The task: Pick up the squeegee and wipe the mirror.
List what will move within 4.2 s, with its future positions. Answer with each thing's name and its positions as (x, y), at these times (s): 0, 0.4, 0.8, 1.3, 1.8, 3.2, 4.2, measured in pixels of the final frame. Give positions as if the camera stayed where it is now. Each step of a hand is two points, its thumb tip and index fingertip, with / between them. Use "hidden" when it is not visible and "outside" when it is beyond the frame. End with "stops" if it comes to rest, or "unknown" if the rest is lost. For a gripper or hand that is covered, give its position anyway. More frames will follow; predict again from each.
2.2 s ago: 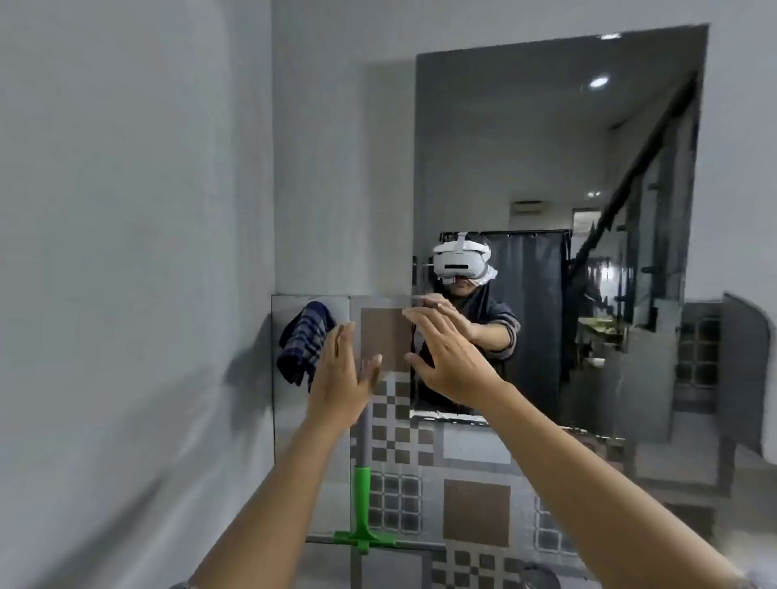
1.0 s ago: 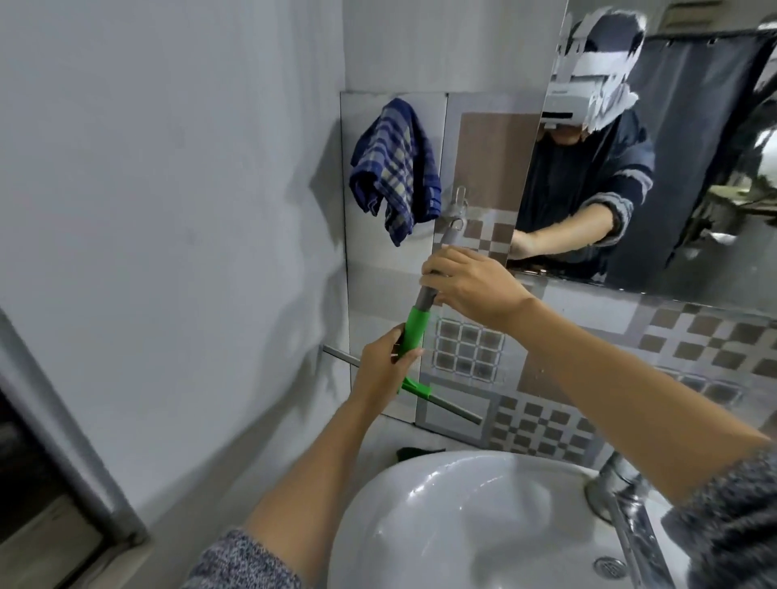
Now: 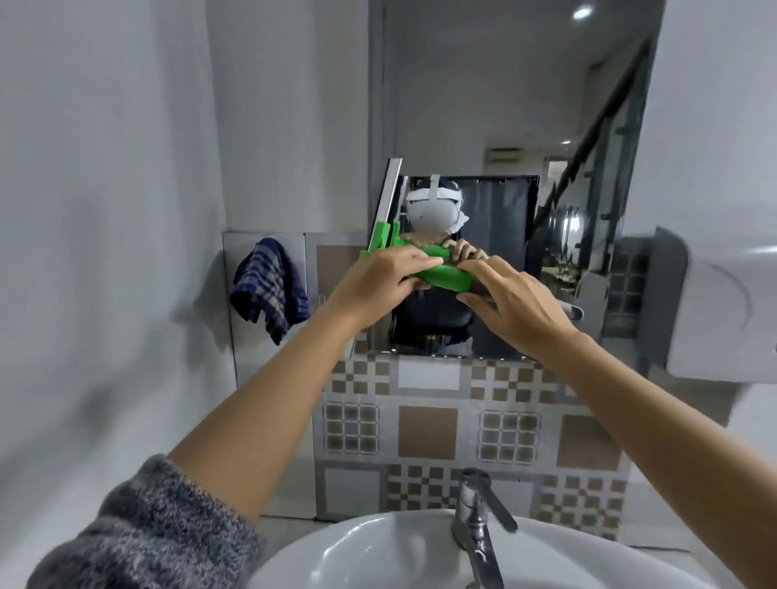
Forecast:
green and gray squeegee: (442, 277) (455, 113) (444, 40) (435, 36) (515, 21) (594, 117) (443, 165)
left hand: (414, 282)/(437, 254) (423, 135)/(418, 110) (412, 210)/(393, 189) (417, 228)/(386, 188) (418, 225)/(385, 188) (417, 236)/(386, 190) (401, 260)/(379, 213)
right hand: (460, 297)/(462, 265) (480, 136)/(479, 105) (464, 64)/(460, 38) (455, 51)/(448, 28) (535, 40)/(530, 10) (587, 142)/(597, 150) (446, 183)/(457, 194)

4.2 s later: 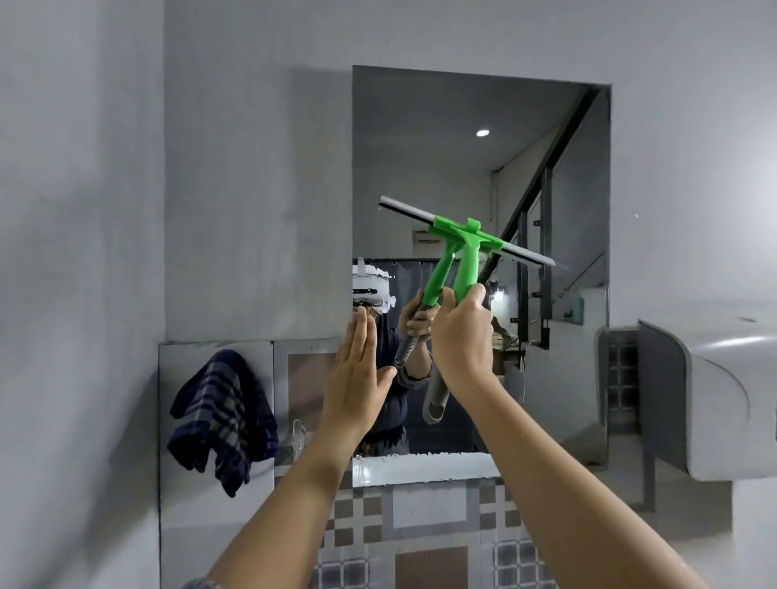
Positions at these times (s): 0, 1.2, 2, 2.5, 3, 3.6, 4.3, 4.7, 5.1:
green and gray squeegee: (467, 273) (548, 281) (591, 340) (570, 371) (515, 367) (460, 351) (447, 357) (474, 353) (506, 343)
left hand: (394, 367)/(368, 314) (398, 387)/(365, 335) (398, 390)/(366, 334) (397, 394)/(367, 337) (379, 398)/(363, 343) (383, 412)/(363, 349) (381, 418)/(360, 367) (385, 429)/(360, 386) (387, 431)/(359, 389)
right hand: (453, 285)/(461, 295) (568, 297)/(565, 268) (596, 364)/(602, 344) (562, 388)/(567, 393) (493, 369)/(500, 379) (437, 363)/(447, 371) (437, 388)/(466, 364) (486, 385)/(493, 351) (524, 362)/(521, 329)

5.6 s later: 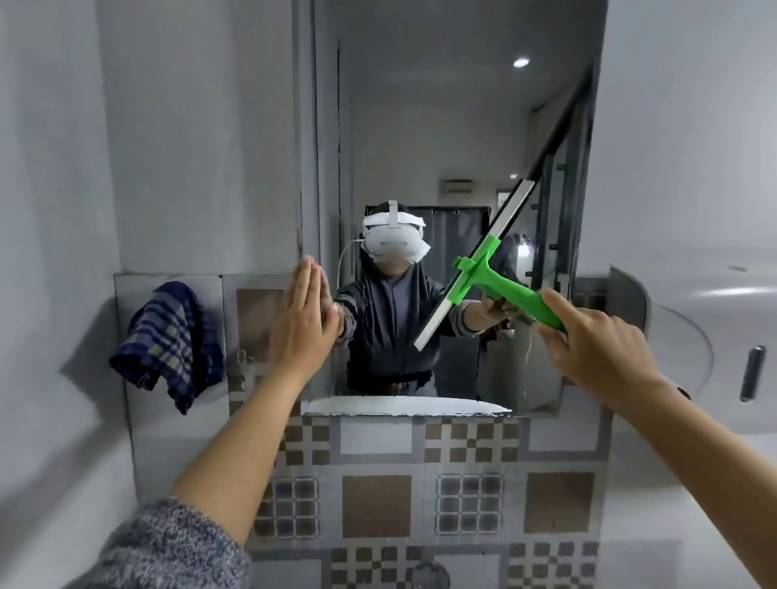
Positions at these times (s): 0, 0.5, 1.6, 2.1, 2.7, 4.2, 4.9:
green and gray squeegee: (522, 298) (535, 347) (403, 375) (369, 380) (393, 394) (454, 460) (384, 481)
left hand: (334, 301)/(312, 261) (333, 268)/(320, 228) (310, 265)/(312, 225) (305, 263)/(308, 225) (310, 279)/(309, 241) (323, 309)/(312, 268) (312, 338)/(307, 296)
right hand: (540, 325)/(541, 286) (530, 374)/(549, 346) (375, 383)/(384, 386) (344, 399)/(367, 388) (387, 425)/(411, 392) (437, 470)/(434, 479) (369, 511)/(386, 489)

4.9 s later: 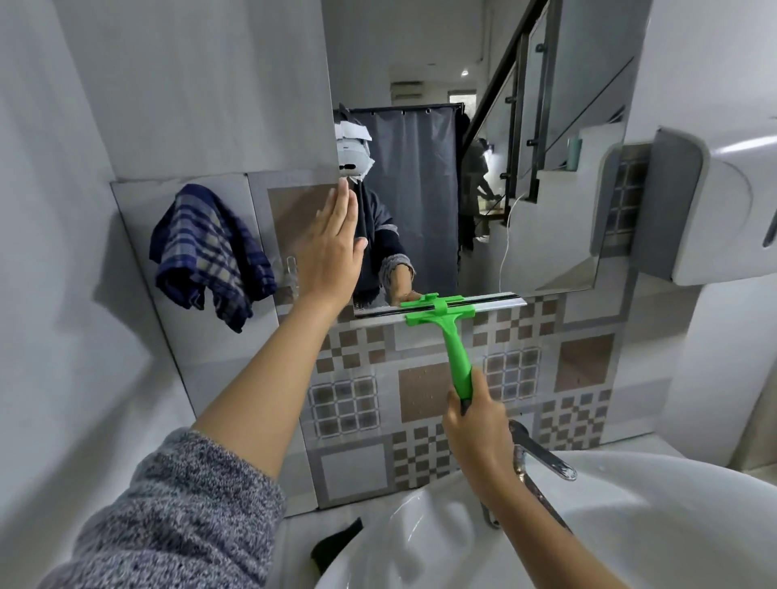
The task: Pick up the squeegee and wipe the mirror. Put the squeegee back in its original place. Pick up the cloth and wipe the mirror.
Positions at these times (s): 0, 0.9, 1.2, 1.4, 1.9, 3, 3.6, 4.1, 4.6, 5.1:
green and gray squeegee: (459, 362) (508, 352) (511, 315) (469, 302) (373, 361) (312, 424) (320, 414) (315, 409) stops
blue plaid cloth: (209, 254) (209, 254) (209, 254) (209, 254) (209, 254) (209, 254) (209, 254) (209, 254) (218, 268) (175, 246)
left hand: (360, 238)/(351, 190) (477, 339)/(479, 309) (474, 323)/(475, 289) (440, 320)/(434, 289) (361, 389)/(353, 360) (322, 460)/(299, 421) (334, 440)/(311, 409) (202, 305)/(156, 290) (176, 236)/(173, 226) (107, 140)/(114, 109)
right hand: (451, 388)/(460, 369) (521, 369)/(506, 321) (525, 314)/(497, 275) (489, 301)/(481, 263) (359, 330)/(410, 274) (299, 414)/(310, 349) (310, 407)/(311, 352) (291, 278)/(283, 238) (194, 215)/(167, 189) (165, 159)/(160, 144)

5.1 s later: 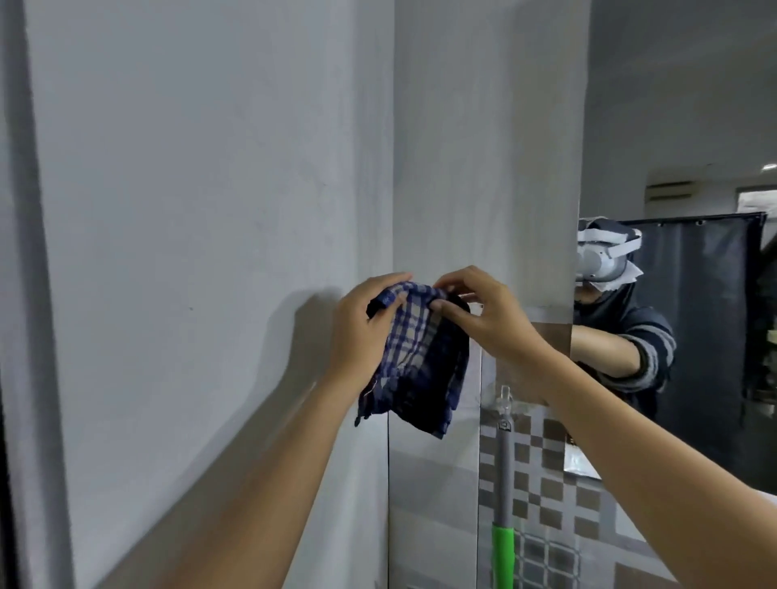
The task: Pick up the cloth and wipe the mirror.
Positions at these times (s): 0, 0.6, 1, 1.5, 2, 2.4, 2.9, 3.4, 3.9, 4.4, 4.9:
blue plaid cloth: (416, 356) (681, 407) outside (742, 147) (703, 158) (693, 168) (684, 163) (699, 49) (668, 13) outside outside
left hand: (402, 291)/(411, 272) (630, 325)/(652, 294) (750, 202)/(776, 164) (714, 116)/(686, 73) (670, 135)/(653, 94) (664, 137)/(656, 91) (638, 165)/(624, 119) (643, 183)/(609, 141) (643, 189)/(611, 140) (641, 188)/(606, 148) (633, 272)/(605, 224)
right hand: (430, 302)/(430, 291) (735, 343)/(722, 305) outside (761, 47)/(744, 41) (717, 78)/(708, 69) (739, 90)/(731, 58) (670, 144)/(693, 84) (659, 31)/outside (634, 1)/outside outside outside

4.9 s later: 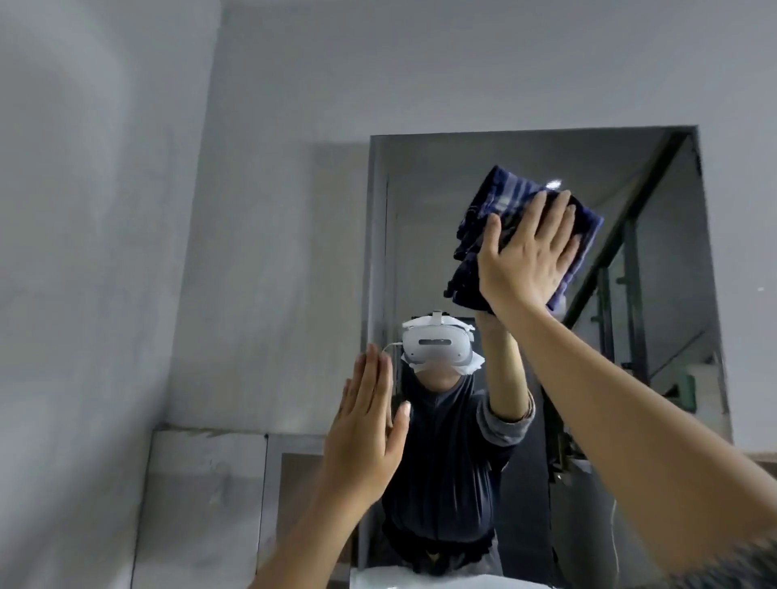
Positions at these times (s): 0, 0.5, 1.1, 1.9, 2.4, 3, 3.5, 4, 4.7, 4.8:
blue plaid cloth: (520, 243) (463, 286) (652, 338) (500, 366) (655, 399) (431, 402) (574, 455) (606, 516) (545, 568) (597, 571)
left hand: (406, 404)/(384, 353) (405, 413)/(383, 358) (407, 413)/(382, 357) (402, 473)/(370, 410) (391, 448)/(368, 383) (366, 345)/(367, 299) (378, 344)/(369, 301) (400, 368)/(375, 321) (397, 392)/(373, 345) (397, 391)/(373, 344)
right hand: (499, 218)/(553, 191) (441, 298)/(430, 248) (651, 315)/(713, 310) (490, 388)/(469, 328) (645, 381)/(708, 368) (399, 391)/(433, 344) (538, 463)/(536, 404) (600, 503)/(657, 500) outside/(505, 519) (565, 583)/(562, 510)

